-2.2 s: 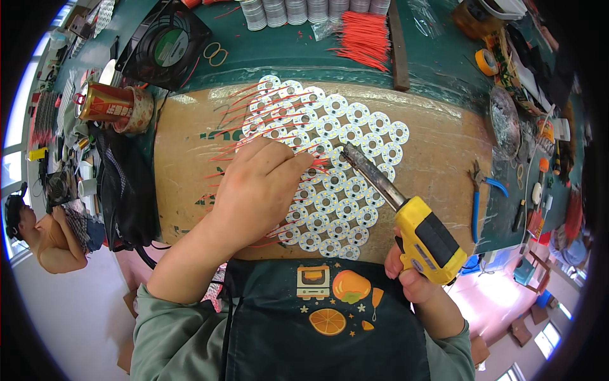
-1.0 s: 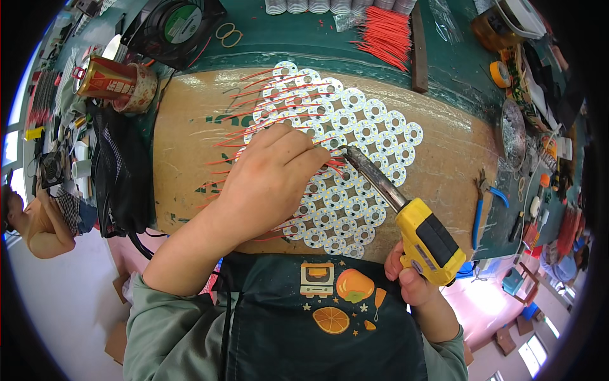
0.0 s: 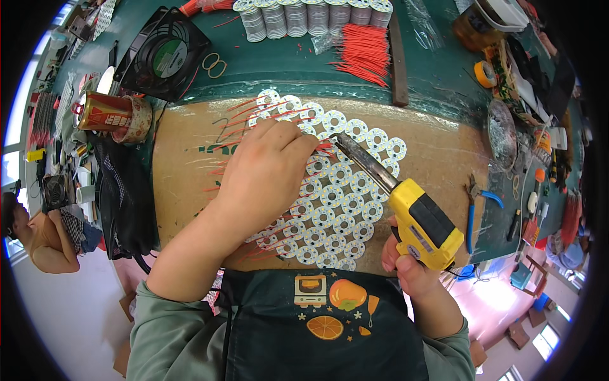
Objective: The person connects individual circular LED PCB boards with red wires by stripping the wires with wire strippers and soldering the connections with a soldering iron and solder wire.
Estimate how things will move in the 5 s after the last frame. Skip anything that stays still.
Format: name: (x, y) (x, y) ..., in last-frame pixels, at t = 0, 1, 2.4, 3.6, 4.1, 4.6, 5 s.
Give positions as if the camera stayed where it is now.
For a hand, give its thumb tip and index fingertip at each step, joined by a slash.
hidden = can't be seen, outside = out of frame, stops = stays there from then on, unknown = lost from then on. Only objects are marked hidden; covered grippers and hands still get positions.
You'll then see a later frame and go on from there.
yellow soldering gun: (409, 203) (408, 202) (413, 220) (415, 182) (411, 179) (412, 180) (425, 191)
small bunch of red wires: (322, 149) (320, 148) (322, 158) (331, 124) stops
left hand: (302, 154)/(312, 143) (299, 156)/(310, 142) (301, 167)/(313, 155) (313, 129)/(322, 120) (309, 131)/(318, 123) unknown
right hand: (390, 263)/(391, 216) (390, 262)/(390, 223) (394, 273)/(389, 241) (398, 243)/(399, 196) (395, 239)/(394, 204) (396, 240)/(396, 200) (408, 252)/(400, 204)

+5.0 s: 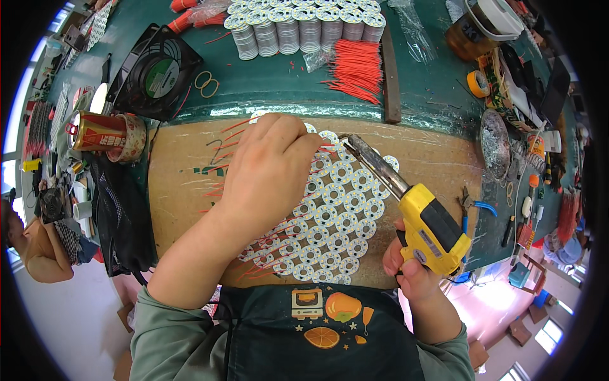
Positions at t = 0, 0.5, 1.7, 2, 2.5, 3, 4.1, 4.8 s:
yellow soldering gun: (418, 207) (409, 207) (432, 203) (422, 209) (411, 206) (412, 206) (416, 219) (423, 221)
small bunch of red wires: (324, 146) (329, 154) (331, 156) (343, 154) (340, 154) (341, 154) (344, 161) (340, 160)
left hand: (305, 151)/(314, 141) (307, 161)/(319, 152) (316, 156)/(323, 150) (327, 156)/(337, 149) (323, 157)/(333, 149) (324, 158)/(334, 150) (327, 166)/(335, 158) (328, 163)/(335, 156)
right hand: (402, 268)/(394, 219) (394, 265)/(392, 225) (418, 270)/(408, 215) (412, 275)/(403, 222) (394, 264)/(396, 230) (398, 264)/(397, 227) (399, 275)/(398, 239) (405, 280)/(401, 232)

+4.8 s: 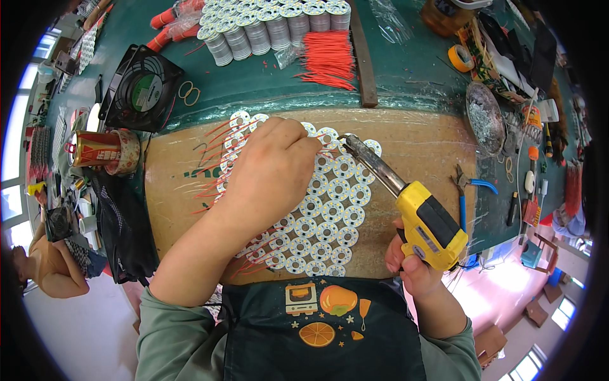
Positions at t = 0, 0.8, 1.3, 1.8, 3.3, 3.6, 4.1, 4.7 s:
yellow soldering gun: (416, 204) (402, 215) (403, 214) (405, 214) (405, 225) (408, 225) (411, 224) (427, 215)
small bunch of red wires: (322, 150) (310, 163) (308, 164) (308, 165) (319, 169) (319, 168) (319, 167) hidden
left hand: (310, 154)/(315, 147) (297, 168)/(305, 157) (295, 170)/(302, 159) (295, 170)/(303, 159) (301, 180)/(312, 166) (301, 181)/(312, 167) (301, 180)/(311, 167) (320, 182)/(317, 147)
right hand: (400, 266)/(395, 218) (384, 276)/(385, 231) (388, 269)/(382, 242) (389, 269)/(384, 240) (389, 282)/(386, 251) (391, 284)/(387, 244) (394, 283)/(389, 235) (414, 274)/(403, 224)

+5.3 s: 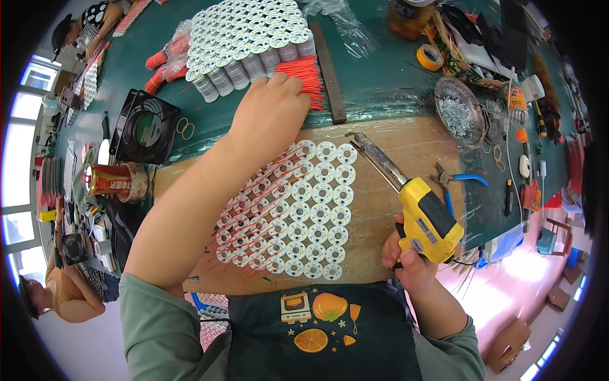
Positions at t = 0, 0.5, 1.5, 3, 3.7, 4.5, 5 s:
yellow soldering gun: (418, 199) (418, 196) (420, 194) (414, 200) (393, 234) stops
small bunch of red wires: hidden (310, 91) (258, 102) (299, 188) (300, 193) stops
left hand: (297, 112)/(297, 105) (297, 105)/(296, 99) (232, 98)/(238, 95) (280, 198)/(288, 183) (280, 205)/(290, 188) (280, 210)/(292, 194) (281, 210)/(292, 193)
right hand: (403, 254)/(394, 212) (406, 252)/(393, 211) (407, 250)/(396, 208) (402, 258)/(393, 213) (377, 289)/(385, 280) (377, 287)/(378, 269) (378, 287)/(375, 259)

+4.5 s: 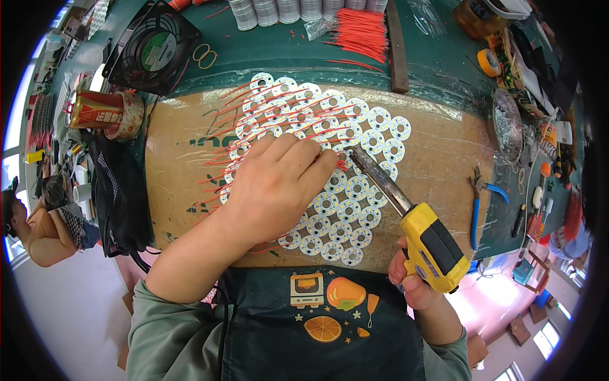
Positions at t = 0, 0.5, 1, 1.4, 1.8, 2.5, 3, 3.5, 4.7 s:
yellow soldering gun: (422, 225) (422, 224) (434, 227) (436, 235) (427, 234) (430, 233) (438, 231) (437, 231) (421, 227)
panel of white circular LED boards: (314, 167) (314, 167) (314, 167) (314, 167) (314, 167) (314, 167) (315, 169) (314, 153) (312, 151)
small bunch of red wires: (340, 164) (340, 163) (340, 163) (344, 173) (345, 172) (347, 193) (349, 210) (343, 190) (336, 163)
right hand: (397, 281)/(398, 261) (396, 281)/(394, 249) (412, 293)/(405, 229) (415, 297)/(409, 236) (404, 289)/(399, 253) (410, 290)/(402, 247) (418, 291)/(408, 237) (415, 294)/(407, 236) (401, 289)/(394, 243)

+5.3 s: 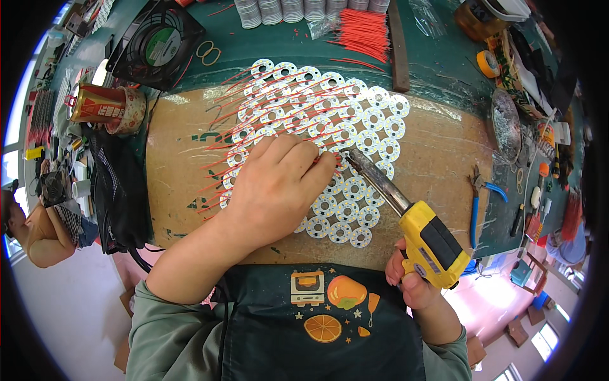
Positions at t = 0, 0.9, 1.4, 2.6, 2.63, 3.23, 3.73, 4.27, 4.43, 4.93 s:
yellow soldering gun: (421, 223) (425, 222) (427, 226) (430, 243) (430, 245) (414, 247) (412, 247) (421, 251) (422, 254) (416, 256)
small bunch of red wires: (338, 160) (338, 161) (341, 178) (341, 178) (341, 179) (327, 191) (327, 191) (327, 194) (334, 206) (333, 201)
left hand: (309, 175)/(328, 158) (310, 176)/(329, 159) (311, 180)/(333, 166) (312, 185)/(330, 169) (312, 186)/(330, 170) (306, 200)/(319, 180) (302, 196)/(321, 181) (299, 197)/(319, 182) (301, 207)/(324, 190) (308, 207)/(326, 192)
right hand: (400, 284)/(393, 239) (405, 281)/(396, 235) (409, 286)/(400, 234) (407, 304)/(401, 243) (405, 306)/(401, 247) (391, 297)/(389, 272) (388, 297)/(387, 271) (401, 307)/(396, 262) (402, 308)/(395, 264) (393, 304)/(392, 288)

